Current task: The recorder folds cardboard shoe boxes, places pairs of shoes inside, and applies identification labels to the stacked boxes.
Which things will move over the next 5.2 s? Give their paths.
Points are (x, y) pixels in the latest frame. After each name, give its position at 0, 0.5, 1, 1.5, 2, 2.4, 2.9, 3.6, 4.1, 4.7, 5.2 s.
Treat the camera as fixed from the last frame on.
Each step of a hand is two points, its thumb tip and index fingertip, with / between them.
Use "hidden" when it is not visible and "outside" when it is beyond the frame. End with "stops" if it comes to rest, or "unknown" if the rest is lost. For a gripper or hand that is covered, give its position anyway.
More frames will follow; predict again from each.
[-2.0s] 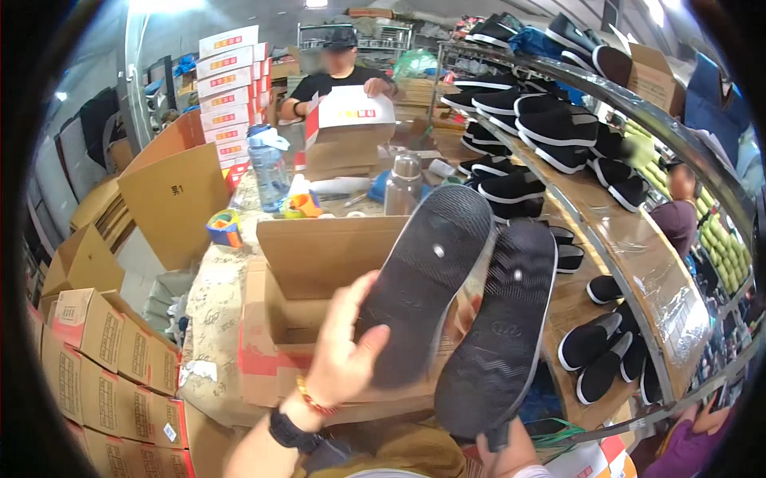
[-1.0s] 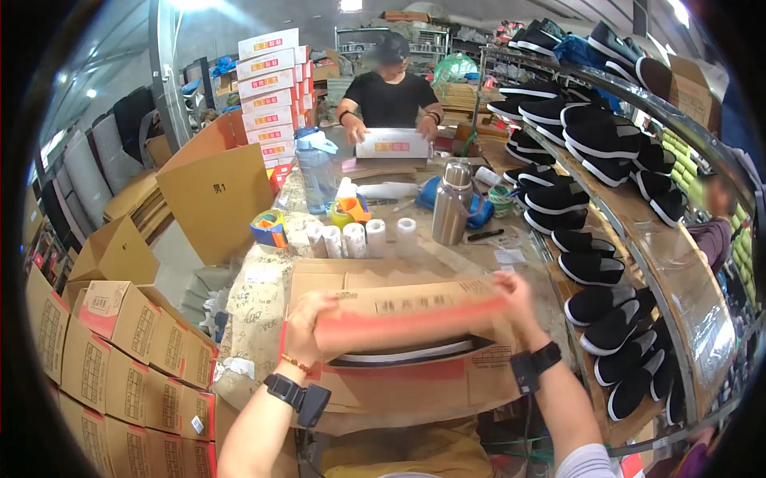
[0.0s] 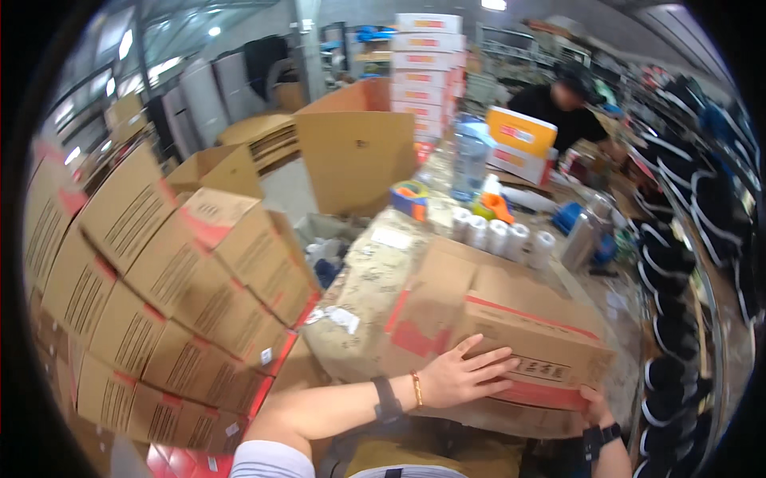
brown shoe box with red stripe: (533, 353) (266, 188) (214, 190) stops
brown shoe box with red stripe: (431, 299) (431, 299) (431, 299) (495, 331) (497, 333) (521, 356) (498, 323) (506, 339) (506, 330) (537, 305) (533, 301)
black slip-on shoe: (672, 372) (672, 372) (672, 372) (672, 372) (672, 372) (672, 372) (672, 372) (672, 372) (664, 370) (625, 382) (560, 345)
black slip-on shoe: (676, 399) (676, 399) (676, 399) (676, 399) (676, 399) (676, 399) (676, 399) (676, 399) (657, 401) (662, 396) (613, 386)
left hand: (480, 386)/(509, 372) (318, 389)/(299, 379) (350, 378)/(346, 366) (396, 349)/(385, 326) (385, 310)/(381, 299) (419, 443)/(427, 367) (458, 304)/(442, 257) (448, 315)/(458, 273) (469, 343)/(477, 309) (512, 373)/(527, 352) (501, 359)/(520, 338)
right hand: (582, 388)/(577, 366) (315, 212)/(305, 216) (437, 329)/(433, 315) (504, 427)/(548, 394) (527, 413)/(561, 390) (601, 408)/(602, 371) (509, 315)/(511, 319) (558, 327)/(581, 299) (676, 366)/(690, 366) (658, 389)/(651, 375) (616, 385)/(607, 364)

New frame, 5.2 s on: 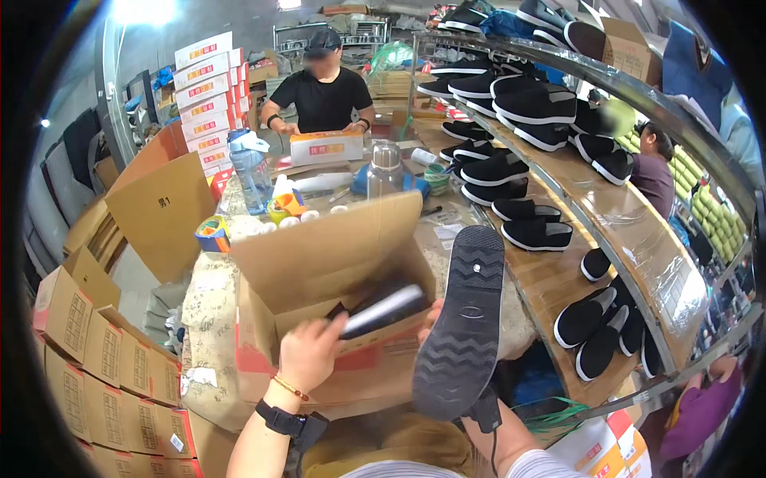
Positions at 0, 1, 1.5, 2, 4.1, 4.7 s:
brown shoe box with red stripe: (335, 281) (339, 310) (349, 310) (342, 330) hidden hidden
brown shoe box with red stripe: hidden (291, 289) (291, 289) (291, 289) (309, 353) (338, 315)
black slip-on shoe: (461, 323) (345, 328) hidden hidden hidden hidden
left hand: (337, 347)/(340, 320) (277, 319)/(268, 303) (338, 349)/(330, 291) (329, 378)/(314, 350) (191, 382)/(193, 347) (287, 321)/(251, 279)
right hand: (469, 319)/(443, 304) (429, 265)/(425, 255) (419, 316)/(381, 270) (444, 307)/(415, 292) (418, 360)/(422, 308) (329, 306)/(339, 308)

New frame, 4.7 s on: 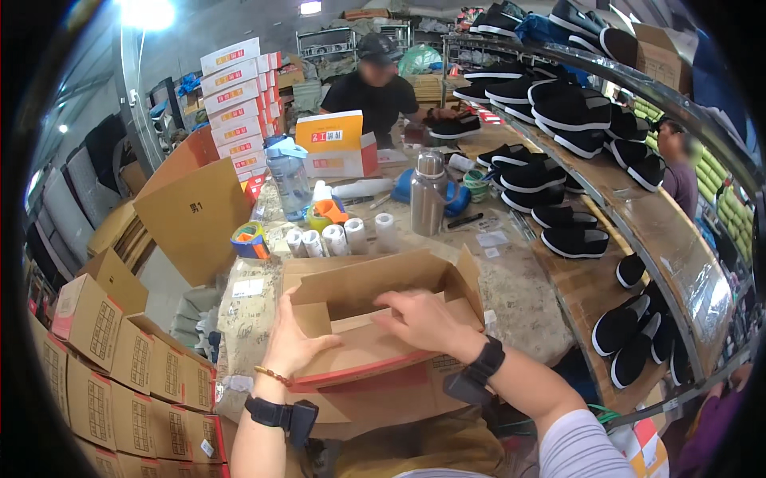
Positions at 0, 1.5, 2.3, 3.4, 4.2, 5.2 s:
brown shoe box with red stripe: (381, 323) (384, 336) (357, 309) (384, 332) (374, 345) hidden
black slip-on shoe: (620, 325) (602, 321) (375, 360) hidden hidden hidden
black slip-on shoe: (634, 353) (605, 339) (496, 333) hidden hidden hidden
left hand: (333, 331)/(295, 287) (343, 357)/(346, 333) (370, 370)/(386, 358) (352, 377)/(352, 316) (348, 403)/(308, 381) unknown
right hand: (380, 316)/(388, 318) (612, 314)/(600, 314) (474, 326)/(474, 304) (443, 342)/(403, 299) (469, 355)/(446, 332) (275, 469)/(255, 431)

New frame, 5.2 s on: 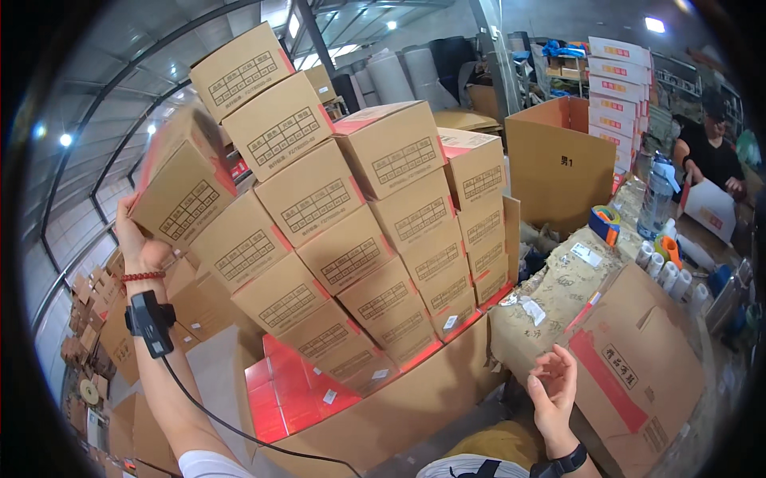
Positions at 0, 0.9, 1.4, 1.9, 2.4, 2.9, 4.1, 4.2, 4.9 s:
brown shoe box with red stripe: (634, 364) (634, 364) (643, 376) (657, 363) (677, 367) (661, 350) (660, 392) (653, 388) (649, 397)
left hand: (137, 191)/(157, 180) (354, 301)/(300, 284) (567, 355)/(568, 332) (573, 375)/(573, 310) (587, 374)/(615, 303) (633, 298)/(633, 283) (611, 398)/(630, 376) (607, 404)/(627, 380) (601, 424)/(614, 408)
right hand: (530, 381)/(555, 346) (609, 434)/(629, 414) (619, 465)/(660, 443) (645, 444)/(672, 431) (671, 449)/(691, 426) (673, 339)/(667, 352) unknown

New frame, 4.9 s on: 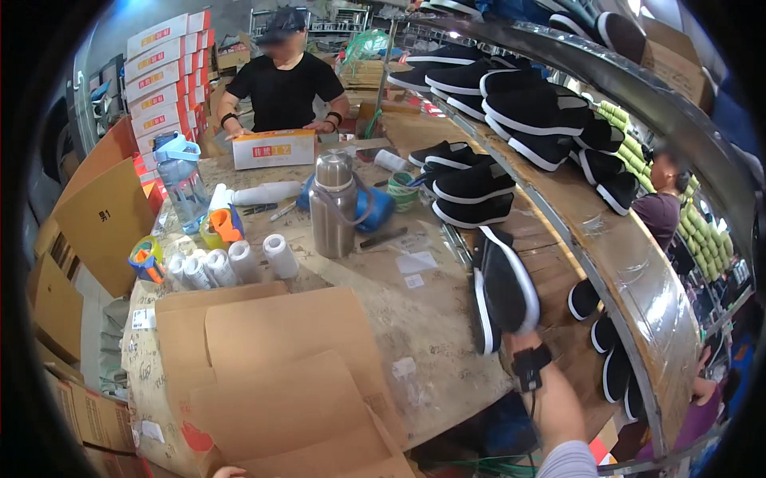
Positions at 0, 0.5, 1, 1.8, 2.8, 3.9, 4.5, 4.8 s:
brown shoe box with red stripe: (299, 430) (236, 372) (193, 410) (224, 366) (235, 405) hidden hidden hidden
brown shoe box with red stripe: hidden hidden hidden hidden (201, 461) (201, 461) (201, 461) (254, 411)
black slip-on shoe: (486, 305) (455, 387) (271, 362) (262, 412) hidden hidden hidden hidden
black slip-on shoe: (509, 281) (540, 372) (423, 433) (248, 378) hidden hidden hidden hidden
left hand: outside (242, 444)/(243, 438) (242, 446)/(214, 419) (202, 383)/(154, 349) (249, 442)/(229, 377) unknown
right hand: (516, 281)/(496, 278) (493, 414)/(456, 406) (418, 457)/(391, 441) (317, 341)/(324, 322) (315, 405)/(266, 353) outside/(229, 413) (341, 464)/(334, 431) (374, 462)/(382, 420)

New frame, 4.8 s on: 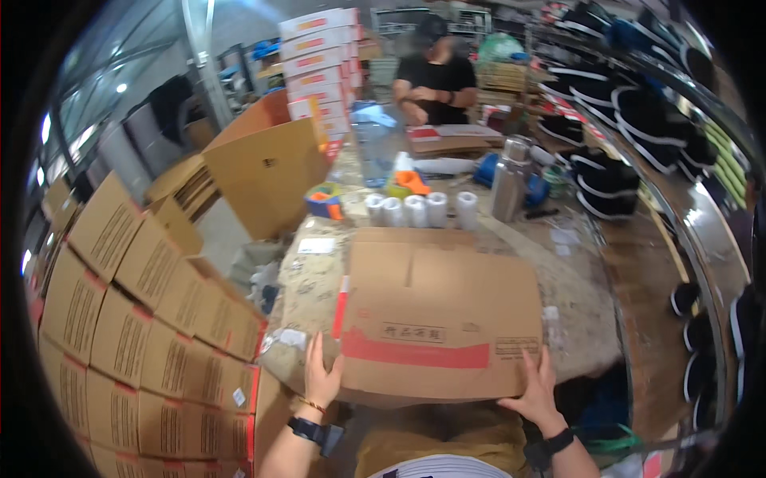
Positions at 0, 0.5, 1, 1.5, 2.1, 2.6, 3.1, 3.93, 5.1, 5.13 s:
brown shoe box with red stripe: (437, 320) (440, 326) (478, 342) (461, 315) (453, 344) (452, 302) (463, 278) (475, 278) stops
pair of black slip-on shoes: (691, 314) (691, 314) (691, 314) (691, 314) (691, 314) (691, 314) (691, 314) (691, 314) (627, 280) (622, 280)
left hand: (342, 356)/(323, 332) (340, 406)/(316, 337) (370, 365)/(386, 289) (405, 338)/(364, 272) (402, 342)/(388, 307) (376, 472)/(363, 446) outside (440, 342)/(444, 308) (436, 339)/(427, 319) (438, 339)/(429, 319)
right hand: (506, 396)/(530, 352) (521, 378)/(544, 341) (613, 317)/(586, 299) (466, 329)/(466, 315) (513, 323)/(519, 284) (521, 334)/(527, 292) (493, 340)/(491, 331) (662, 319)/(665, 318) (574, 309)/(571, 298) (570, 314)/(567, 301)

